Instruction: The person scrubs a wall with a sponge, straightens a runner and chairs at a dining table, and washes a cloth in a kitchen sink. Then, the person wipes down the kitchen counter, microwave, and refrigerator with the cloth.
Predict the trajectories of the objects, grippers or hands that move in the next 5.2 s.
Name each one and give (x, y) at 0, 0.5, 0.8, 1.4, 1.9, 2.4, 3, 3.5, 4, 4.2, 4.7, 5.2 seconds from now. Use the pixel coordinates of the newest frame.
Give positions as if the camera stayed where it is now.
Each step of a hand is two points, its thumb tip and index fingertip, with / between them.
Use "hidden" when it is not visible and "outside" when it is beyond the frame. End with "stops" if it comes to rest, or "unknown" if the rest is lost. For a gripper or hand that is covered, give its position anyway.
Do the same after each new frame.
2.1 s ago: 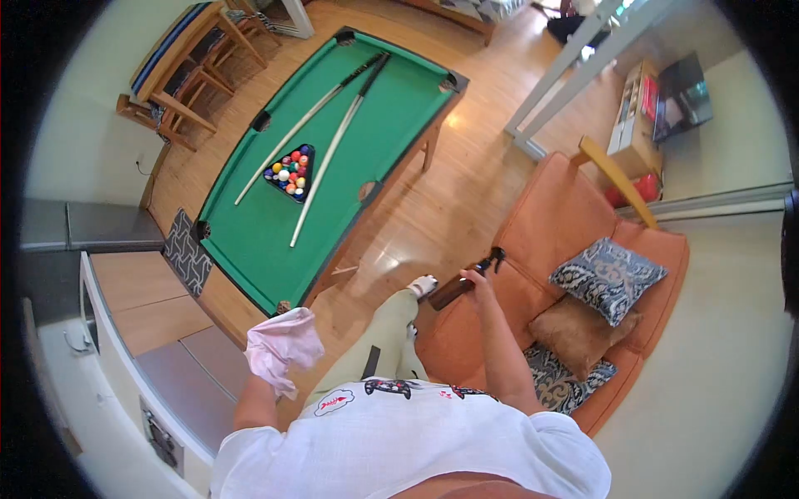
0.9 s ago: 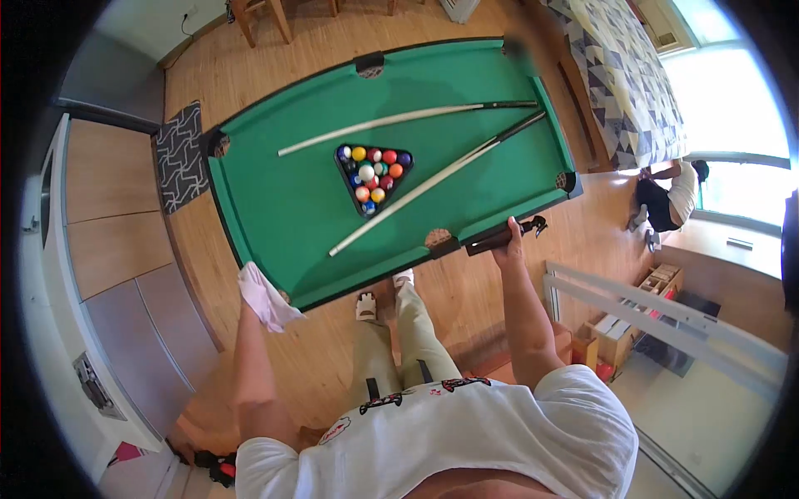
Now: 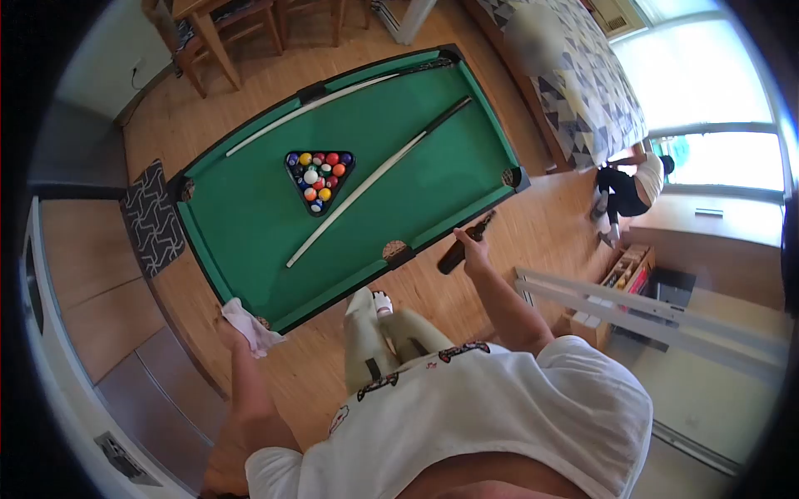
pale pink cloth: (251, 328) (308, 215) (308, 215) (308, 215) (308, 215) (308, 215) (309, 299) (310, 303) (316, 307) (328, 305) (363, 361) (536, 401)
brown spray bottle: (463, 246) (444, 182) (441, 187) (441, 187) (441, 187) (441, 187) (441, 187) (441, 187) (441, 187) (441, 187) (445, 187) (534, 280)
pool cue with black handle: (340, 94) (340, 94) (340, 94) (338, 115) (343, 128) stops
pool cue with black handle: (378, 173) (378, 173) (378, 173) (378, 173) (397, 168) (389, 170) (375, 174) stops
left hand: (236, 306)/(230, 305) (309, 270)/(290, 248) (313, 202)/(285, 181) (313, 192)/(295, 168) (318, 191)/(298, 168) (301, 208)/(281, 202) (279, 298)/(287, 305) (282, 303)/(284, 308) (281, 307)/(288, 311) (310, 312)/(316, 318) (341, 370)/(339, 365) (397, 445)/(379, 397)
right hand: (461, 224)/(465, 224) (442, 194)/(435, 171) (414, 105)/(408, 84) (410, 98)/(400, 93) (443, 123)/(429, 95) (455, 93)/(453, 77) (472, 89)/(473, 107) (471, 89)/(468, 105) (469, 93)/(473, 100) (448, 112)/(451, 101) (428, 198)/(417, 185) (529, 283)/(513, 258)

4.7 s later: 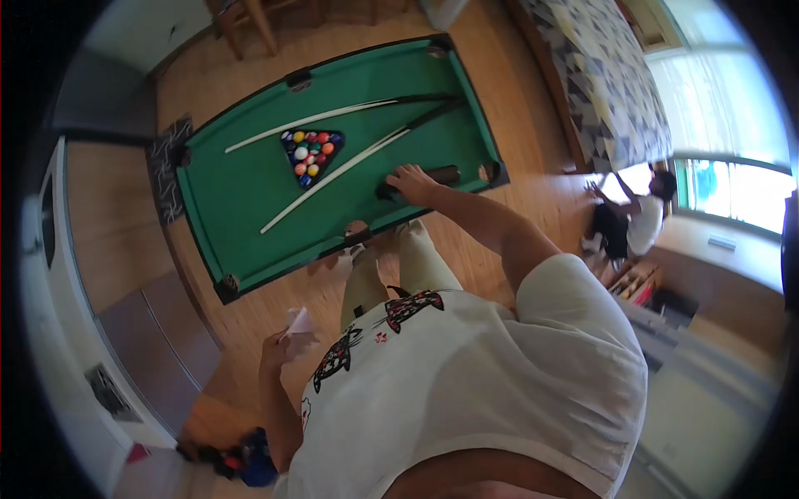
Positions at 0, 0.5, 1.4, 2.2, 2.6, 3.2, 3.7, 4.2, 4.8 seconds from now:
pale pink cloth: (300, 332) (373, 414) (485, 445) outside (377, 498) outside outside outside outside
brown spray bottle: (422, 181) (457, 301) (462, 438) (404, 439) (399, 442) (380, 455) (378, 487) outside (205, 404)
left hand: (293, 336)/(294, 331) (281, 406)/(280, 363) (407, 387)/(391, 376) (341, 465)/(327, 460) (350, 435)/(341, 428) (337, 449)/(318, 448) outside (251, 476)/(259, 474) (164, 421)/(164, 419)
right hand: (400, 191)/(391, 177) (431, 298)/(419, 269) (457, 425)/(455, 411) (380, 427)/(377, 420) (375, 429)/(371, 415) (341, 442)/(340, 426) (342, 472)/(338, 452) (280, 484)/(270, 472) (188, 381)/(192, 361)

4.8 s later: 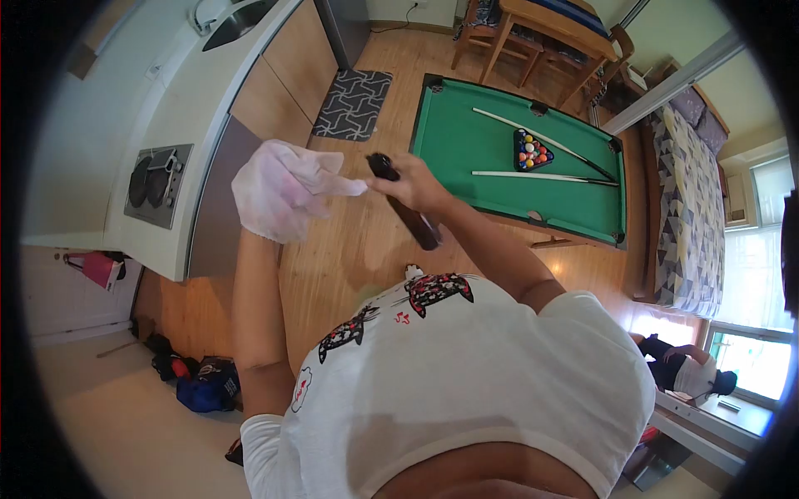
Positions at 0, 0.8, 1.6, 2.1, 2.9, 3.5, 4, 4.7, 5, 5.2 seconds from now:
pale pink cloth: (285, 188) (305, 61) (373, 32) (468, 34) outside (553, 8) (604, 55) (574, 34) (574, 32) (576, 26)
brown spray bottle: (407, 206) (324, 78) (460, 132) (463, 51) hidden hidden hidden hidden hidden hidden
blue striped table runner: (574, 12) (574, 12) (574, 12) (574, 12) (574, 12) (550, 7) (551, 5) (559, 19) (553, 18) (549, 11)
keys on a carabiner: hidden hidden outside outside outside outside (604, 43) (573, 30) (574, 28) (573, 22)
left hand: (323, 171)/(322, 170) (330, 63)/(334, 55) (387, 28)/(381, 32) (455, 29)/(461, 33) outside/(488, 6) (492, 2)/(490, 8) outside outside (556, 2)/outside outside
right hand: (370, 187)/(386, 181) (322, 85)/(337, 86) (478, 121)/(491, 131) (492, 40)/(477, 38) outside outside/(551, 2) (601, 46)/(603, 50) (574, 31)/(576, 36) (577, 30)/(579, 34) (575, 22)/(577, 26)

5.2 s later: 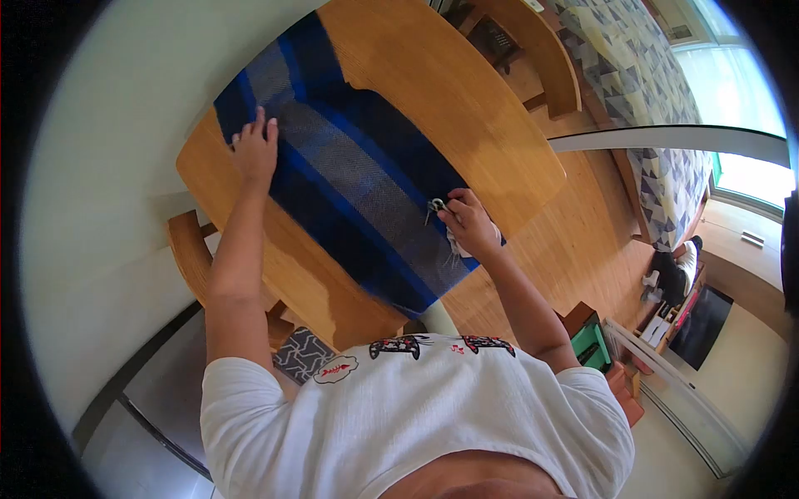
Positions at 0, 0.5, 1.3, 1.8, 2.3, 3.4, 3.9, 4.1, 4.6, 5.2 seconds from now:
pale pink cloth: (462, 245) (469, 229) (509, 266) (474, 215) (417, 182) (578, 115) (584, 121) (576, 123) (578, 119) (577, 128)
blue striped table runner: (343, 168) (353, 162) (373, 177) (367, 169) stops
keys on a carabiner: (436, 207) (460, 198) (511, 226) (437, 196) (371, 153) stops
wooden chair with patterned cushion: (197, 259) (197, 259) (197, 259) (197, 259) (197, 259) (225, 286) (232, 291) stops
left hand: (276, 120)/(262, 107) (302, 46)/(282, 33) (426, 280)/(417, 238) (425, 332)/(438, 325) (265, 295)/(236, 288) (312, 345)/(284, 352) (349, 354)/(319, 361) (374, 340)/(346, 342) (383, 314)/(354, 315) (392, 251)/(359, 237)
right hand: (442, 210)/(449, 209) (472, 204)/(478, 207) (504, 232)/(513, 238) (439, 189)/(451, 176) (382, 157)/(391, 152) (559, 96)/(557, 81) (564, 99)/(558, 79) (556, 100)/(550, 91) (558, 100)/(550, 88) (559, 97)/(558, 80)

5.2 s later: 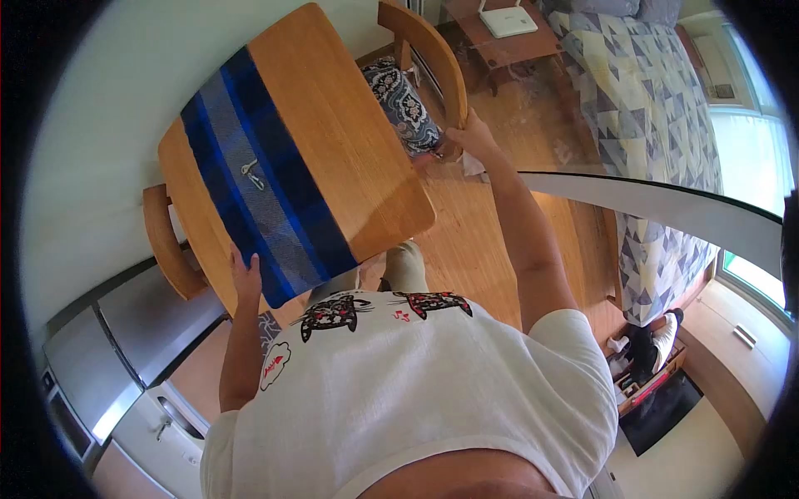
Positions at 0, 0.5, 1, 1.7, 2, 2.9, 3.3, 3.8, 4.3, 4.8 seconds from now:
pale pink cloth: (472, 163) (305, 259) (231, 375) (211, 416) (201, 413) (175, 430) (177, 450) (169, 453) (185, 423) (188, 415)
wooden chair with patterned cushion: (422, 85) (392, 82) (392, 82) (392, 82) (392, 82) hidden hidden hidden hidden hidden
left hand: (254, 252)/(231, 237) (282, 272)/(290, 246) (218, 371)/(218, 360) (209, 422)/(203, 418) (185, 430)/(176, 428) (162, 449)/(158, 450) (178, 469)/(176, 473) (174, 473)/(173, 473) (174, 423)/(173, 421) (173, 414)/(173, 412)
right hand: (447, 126)/(462, 106) (292, 230)/(282, 220) (223, 368)/(220, 363) (203, 405)/(200, 401) (211, 390)/(204, 384) (177, 406)/(177, 403) (158, 428)/(157, 428) (149, 438)/(148, 436) (168, 425)/(173, 423) (169, 422)/(171, 421)

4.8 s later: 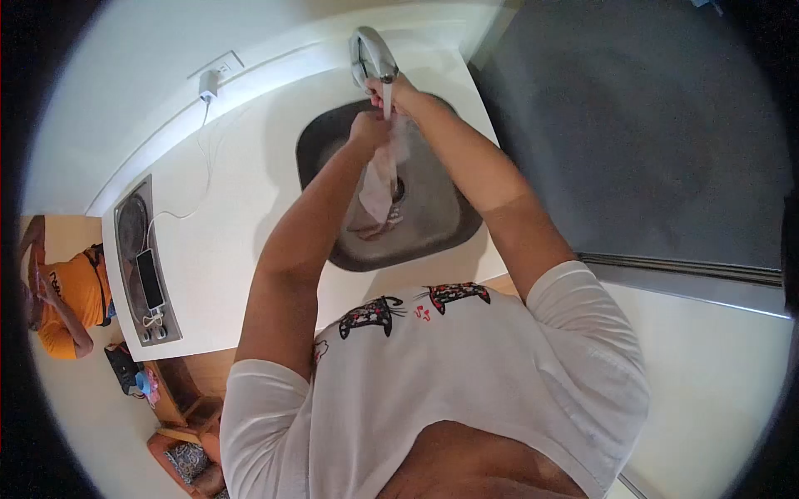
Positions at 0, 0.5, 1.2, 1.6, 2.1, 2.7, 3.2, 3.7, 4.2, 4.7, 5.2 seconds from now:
pale pink cloth: (378, 187) (380, 173) (379, 156) (384, 168) (394, 156) (379, 130) (373, 153) (398, 127) (408, 133) (381, 142) (388, 145)
left hand: (389, 118)/(390, 118) (385, 119)/(392, 114) (371, 101)/(379, 84) (363, 135)/(359, 111) (397, 119)/(387, 93) (372, 73)/(343, 41) (350, 125)/(332, 95) (385, 126)/(368, 91) (408, 122)/(403, 118) (369, 112)/(373, 107) (384, 112)/(380, 99)
right hand: (365, 77)/(365, 85) (381, 105)/(377, 106) (391, 137)/(389, 132) (396, 129)/(395, 117) (394, 108)/(386, 97) (393, 129)/(387, 124) (380, 129)/(383, 124) (387, 90)/(383, 90) (394, 92)/(390, 89) (408, 136)/(417, 126) (384, 106)/(382, 100)

